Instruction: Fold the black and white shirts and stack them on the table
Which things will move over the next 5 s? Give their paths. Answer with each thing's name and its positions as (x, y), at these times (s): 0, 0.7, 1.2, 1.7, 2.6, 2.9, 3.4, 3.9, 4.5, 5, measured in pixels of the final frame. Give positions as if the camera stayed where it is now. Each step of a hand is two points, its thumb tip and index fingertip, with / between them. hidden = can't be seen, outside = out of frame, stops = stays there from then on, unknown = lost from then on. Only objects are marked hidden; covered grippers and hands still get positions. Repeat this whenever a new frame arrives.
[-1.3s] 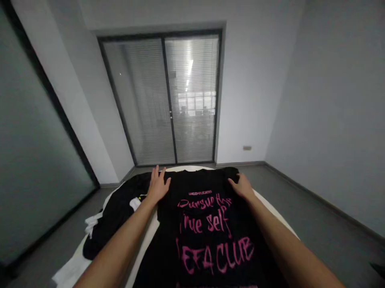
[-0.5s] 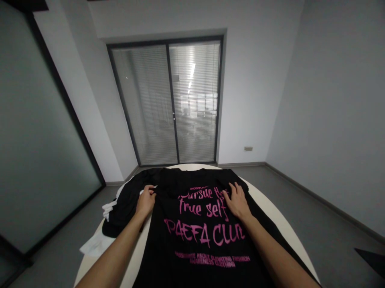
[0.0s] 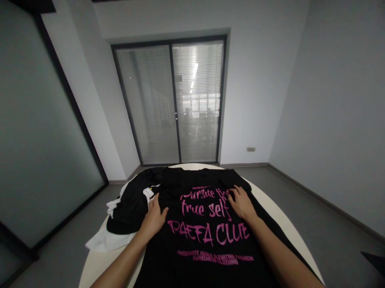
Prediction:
black T-shirt with pink lettering: (203, 222) (202, 219) (202, 220) (204, 226) (206, 229) (204, 226) (204, 224) stops
left hand: (164, 207)/(158, 193) (174, 243)/(179, 237) outside outside outside (244, 252)/(245, 232) (241, 256)/(248, 239) (239, 251)/(248, 242) (241, 257)/(249, 242) (242, 262)/(250, 241)
right hand: (229, 195)/(230, 191) (229, 194)/(231, 191) (233, 192)/(232, 192) (239, 193)/(239, 188) (253, 199)/(251, 184) (240, 191)/(237, 186) (260, 170)/(260, 172) (263, 182)/(266, 177) (241, 177)/(241, 161) (232, 187)/(231, 186)

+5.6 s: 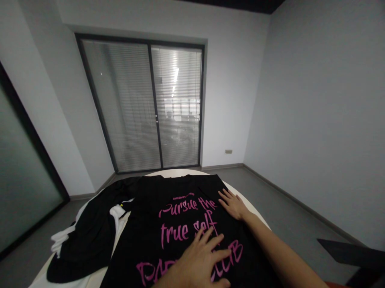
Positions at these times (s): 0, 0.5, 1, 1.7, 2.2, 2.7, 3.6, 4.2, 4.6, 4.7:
black T-shirt with pink lettering: (185, 240) (186, 242) (186, 242) (188, 245) (183, 244) (180, 243) (179, 251) (174, 255) (172, 251) (172, 250)
left hand: outside/(233, 253) outside/(234, 254) outside/(232, 252) outside (202, 243)/(206, 235) (194, 232)/(197, 214) (197, 219)/(199, 220) (198, 245)/(208, 245) outside outside
right hand: (219, 199)/(218, 192) (233, 197)/(235, 202) (233, 197)/(235, 196) (235, 199)/(236, 197) (211, 197)/(209, 190) (209, 233)/(212, 221) outside/(237, 287) outside (202, 220)/(199, 214) (202, 219)/(198, 214)

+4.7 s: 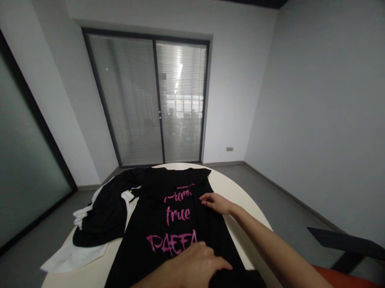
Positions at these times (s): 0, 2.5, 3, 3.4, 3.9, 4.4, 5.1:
right hand: (203, 204)/(199, 201) (205, 207)/(201, 203) (205, 211)/(200, 203) (206, 209)/(201, 200) (209, 196)/(208, 189) (206, 174)/(208, 179) (196, 173)/(195, 169)

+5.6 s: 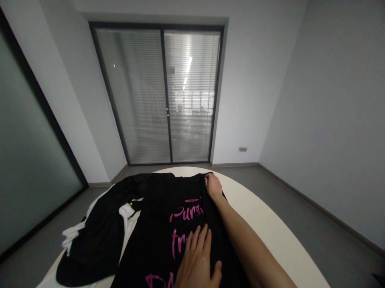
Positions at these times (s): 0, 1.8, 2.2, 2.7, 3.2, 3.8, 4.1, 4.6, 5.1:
black T-shirt with pink lettering: (185, 254) (209, 255) (210, 254) (206, 249) (205, 243) (207, 245) (209, 247) (218, 255) (226, 256)
left hand: (216, 265)/(211, 231) outside (175, 217)/(176, 207) (161, 221)/(168, 214) (161, 217)/(166, 209) (171, 216)/(169, 206) (175, 237)/(174, 220) (194, 261)/(198, 247) outside/(236, 287)
right hand: (206, 179)/(205, 178) (232, 193)/(228, 186) (217, 192)/(213, 188) (175, 179)/(179, 176) (171, 173)/(173, 173) (162, 187)/(172, 178) (176, 186)/(176, 181) (181, 194)/(181, 183) (203, 199)/(199, 186)

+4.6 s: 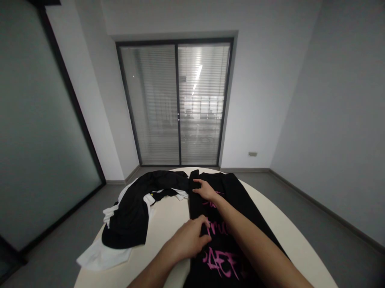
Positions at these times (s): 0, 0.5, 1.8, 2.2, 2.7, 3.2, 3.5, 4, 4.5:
black T-shirt with pink lettering: (227, 239) (234, 241) (237, 239) (235, 235) (235, 233) (238, 241) (238, 244) (232, 238) (224, 230)
left hand: (208, 238)/(211, 229) (232, 270)/(243, 260) (226, 268)/(238, 254) (225, 264)/(231, 244) (227, 258)/(230, 246) (231, 274)/(234, 244) (208, 233)/(209, 222) (199, 219)/(203, 207) (203, 218)/(204, 205)
right hand: (194, 190)/(193, 180) (213, 195)/(209, 184) (213, 185)/(212, 181) (213, 180)/(212, 178) (200, 179)/(201, 180) (217, 186)/(217, 183) (238, 192)/(238, 190) (243, 194)/(239, 188) (240, 194)/(236, 188)

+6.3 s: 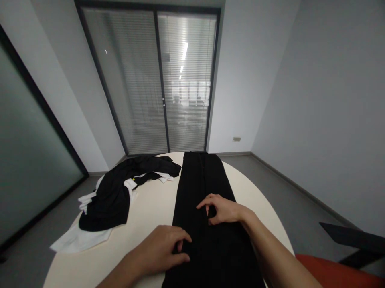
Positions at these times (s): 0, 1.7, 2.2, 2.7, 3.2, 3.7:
black T-shirt with pink lettering: (205, 206) (208, 209) (207, 208) (206, 207) (207, 202) (206, 194)
left hand: (188, 264)/(194, 245) outside/(211, 279) unknown
right hand: (211, 225)/(197, 209) (213, 220)/(202, 211) (213, 222)/(202, 216) (210, 227)/(205, 219) (222, 235)/(203, 214) (212, 187)/(215, 184)

